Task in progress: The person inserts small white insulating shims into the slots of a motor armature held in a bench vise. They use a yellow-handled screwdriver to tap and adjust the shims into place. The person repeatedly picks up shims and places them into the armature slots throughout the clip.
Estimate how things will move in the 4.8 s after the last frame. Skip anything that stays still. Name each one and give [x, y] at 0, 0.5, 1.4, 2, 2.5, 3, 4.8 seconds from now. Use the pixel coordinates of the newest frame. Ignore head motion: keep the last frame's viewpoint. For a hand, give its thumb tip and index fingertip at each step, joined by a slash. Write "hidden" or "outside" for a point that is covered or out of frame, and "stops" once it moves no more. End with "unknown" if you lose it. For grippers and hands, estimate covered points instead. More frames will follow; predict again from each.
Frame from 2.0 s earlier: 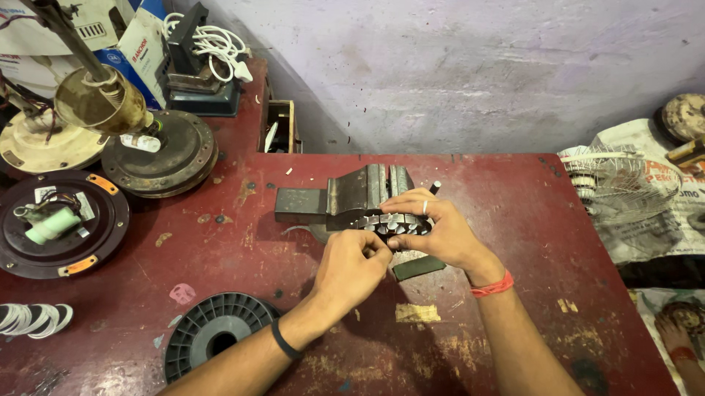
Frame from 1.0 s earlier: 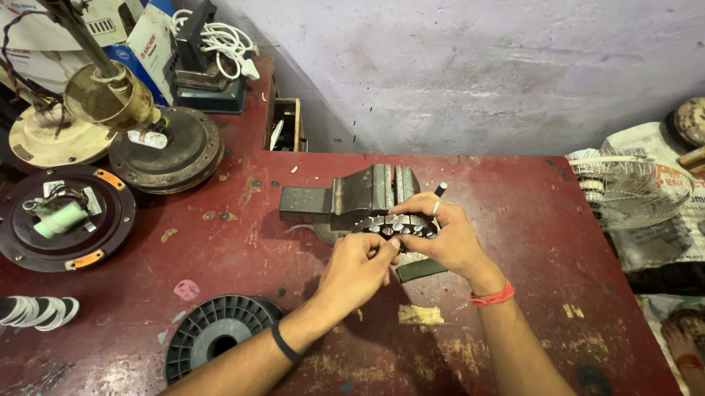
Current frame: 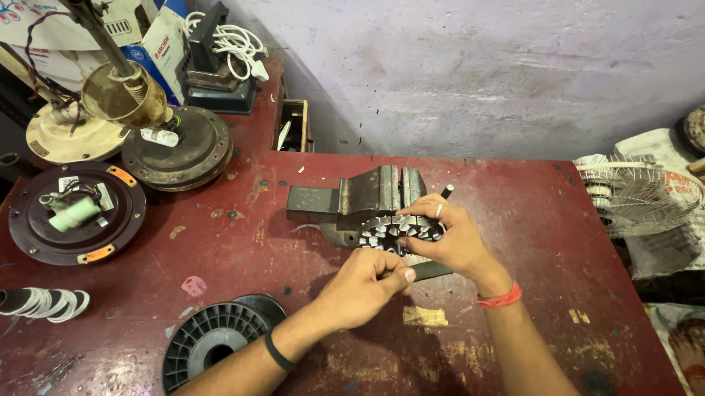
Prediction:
black plastic spool of copper wire: [222, 352] [222, 352] [222, 352] [246, 335] [304, 360] [209, 315] [250, 319]
left hand: [412, 273]/[402, 295] [419, 285]/[406, 298] [377, 313]/[356, 286] outside/[244, 280] outside/[279, 272] [136, 320]/[181, 234] [385, 252]/[401, 254]
right hand: [403, 244]/[401, 217] [403, 238]/[405, 216] [447, 234]/[447, 224] [368, 390]/[352, 360] [371, 355]/[350, 317] [416, 334]/[433, 345] outside

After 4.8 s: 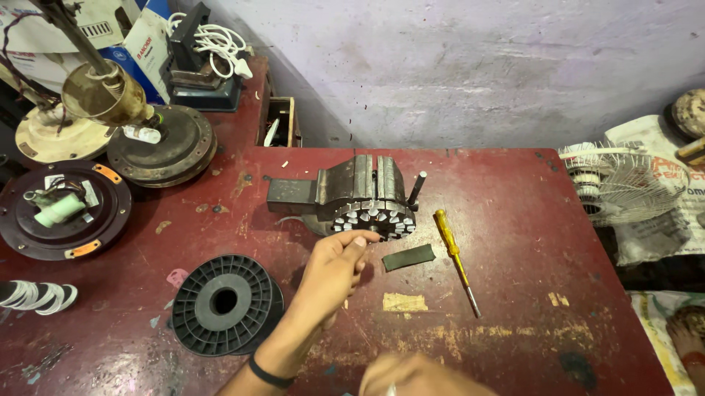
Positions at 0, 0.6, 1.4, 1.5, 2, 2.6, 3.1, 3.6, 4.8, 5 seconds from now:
thin strand of copper wire: hidden hidden hidden hidden hidden [362, 235] [370, 248] [375, 257] hidden hidden
left hand: [362, 240]/[379, 242] [399, 320]/[407, 315] [360, 209]/[370, 229] [361, 210]/[371, 231] [361, 220]/[369, 239] [367, 244]/[376, 263] [376, 263]/[382, 283] [364, 284]/[385, 284] [385, 314]/[390, 320] [349, 252]/[363, 268]
right hand: outside [379, 246]/[375, 232] [376, 226]/[379, 193] [377, 224]/[379, 190] [375, 230]/[370, 198] [378, 231]/[371, 206] [381, 233]/[373, 206] [375, 229]/[380, 206] [373, 244]/[373, 231] [380, 231]/[382, 217]

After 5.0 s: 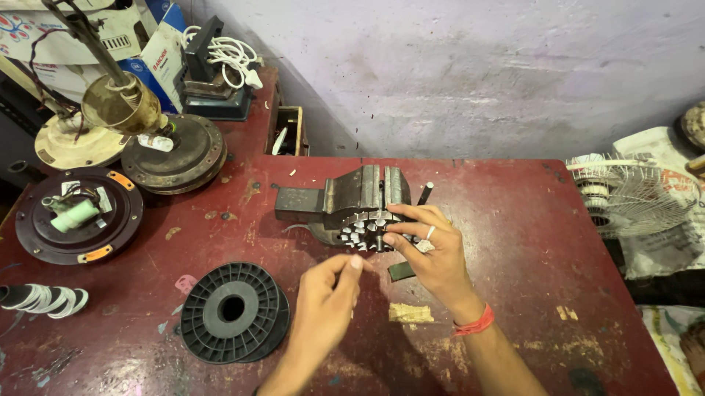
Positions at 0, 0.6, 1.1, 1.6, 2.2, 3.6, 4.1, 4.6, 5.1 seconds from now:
thin strand of copper wire: hidden hidden [369, 240] [369, 255] [376, 268] [377, 276] hidden hidden hidden
left hand: [356, 260]/[369, 276] [366, 230]/[379, 248] [369, 248]/[382, 268] [371, 267]/[380, 288] [379, 289]/[387, 311] [368, 319]/[390, 323] [374, 380]/[393, 380] [379, 344]/[385, 345] [384, 274]/[397, 277]
right hand: [387, 240]/[389, 227] [384, 229]/[387, 202] [387, 238]/[378, 212] [387, 245]/[381, 219] [385, 243]/[384, 217] [385, 234]/[388, 215] [425, 239]/[434, 218] [386, 279]/[378, 277] [381, 332]/[370, 326]

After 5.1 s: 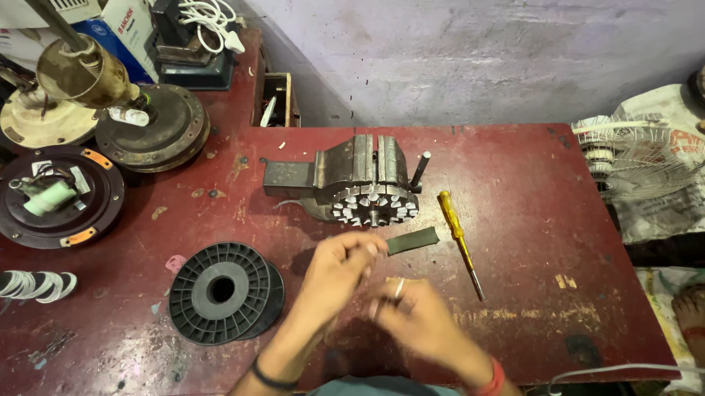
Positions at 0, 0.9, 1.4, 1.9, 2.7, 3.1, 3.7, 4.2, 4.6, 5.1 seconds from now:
thin strand of copper wire: hidden hidden hidden hidden hidden hidden [363, 230] [371, 235] [370, 239] [377, 254]
left hand: [376, 248]/[390, 252] [368, 244]/[382, 241] [398, 309]/[402, 305] [357, 194]/[370, 213] [361, 208]/[372, 225] [363, 226]/[373, 243] [365, 239]/[372, 258] [361, 261]/[375, 258] [360, 263]/[374, 264] [364, 290]/[378, 292]
right hand: [374, 307]/[364, 301] [369, 341]/[367, 337] [378, 227]/[373, 214] [379, 203]/[390, 189] [375, 214]/[371, 180] [373, 212]/[372, 183] [374, 211]/[378, 183] [374, 212]/[382, 174] [370, 211]/[384, 168] [369, 209]/[386, 170]

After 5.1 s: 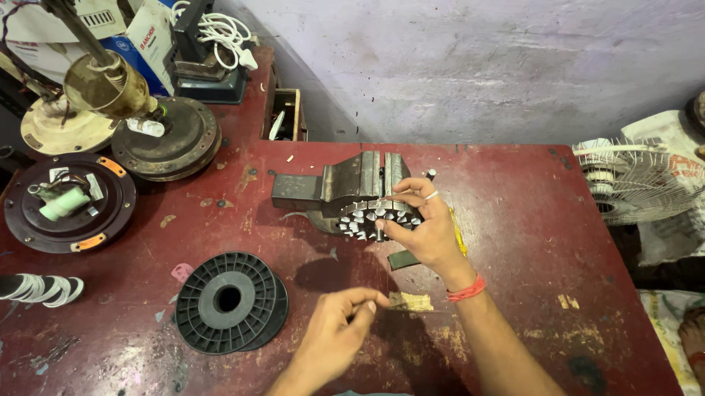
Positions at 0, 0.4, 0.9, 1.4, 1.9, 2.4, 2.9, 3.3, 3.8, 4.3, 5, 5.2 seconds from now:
thin strand of copper wire: [384, 270] [387, 289] [400, 322] hidden hidden hidden hidden hidden hidden [369, 248] [372, 269] [375, 276]
left hand: [371, 305]/[385, 307] [379, 348]/[390, 348] outside [345, 307]/[355, 308] [374, 258]/[386, 266] [400, 352]/[403, 357] [364, 228]/[375, 253] [367, 220]/[377, 243] [369, 235]/[377, 257] [372, 258]/[378, 286] [379, 299]/[387, 316] [379, 317]/[381, 336]
right hand: [378, 225]/[395, 188] [384, 220]/[401, 191] [390, 238]/[397, 227] [372, 295]/[375, 292] [366, 379]/[362, 365] [382, 241]/[381, 230] [385, 222]/[394, 214] [382, 218]/[389, 194] [377, 229]/[376, 196] [381, 230]/[376, 203] [379, 227]/[385, 202] [382, 225]/[386, 201]

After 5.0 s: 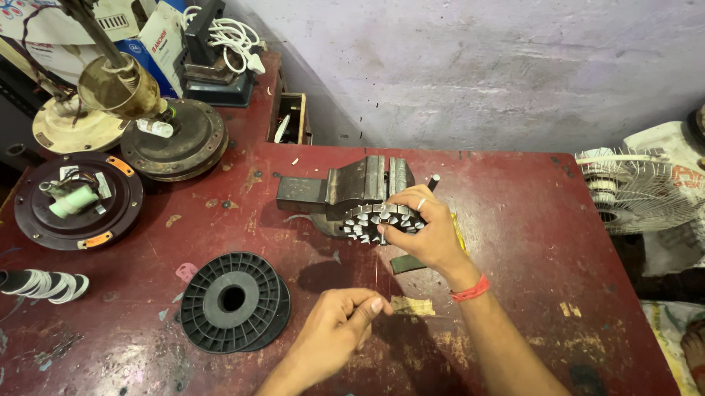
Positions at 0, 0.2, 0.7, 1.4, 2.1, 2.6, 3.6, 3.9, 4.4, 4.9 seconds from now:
thin strand of copper wire: [376, 271] [379, 277] [363, 281] [360, 285] hidden hidden hidden hidden hidden [383, 235]
left hand: [381, 301]/[389, 318] [381, 318]/[383, 337] [346, 365]/[343, 379] outside [347, 282]/[345, 257] [380, 270]/[395, 271] [375, 215]/[387, 234] [379, 218]/[389, 238] [386, 233]/[395, 253] [386, 245]/[396, 264]
right hand: [383, 229]/[389, 205] [386, 227]/[391, 204] [389, 227]/[393, 205] [390, 258]/[375, 249] outside [414, 299]/[409, 290] [398, 222]/[412, 205] [394, 226]/[397, 197] [396, 227]/[393, 198] [398, 229]/[393, 204]

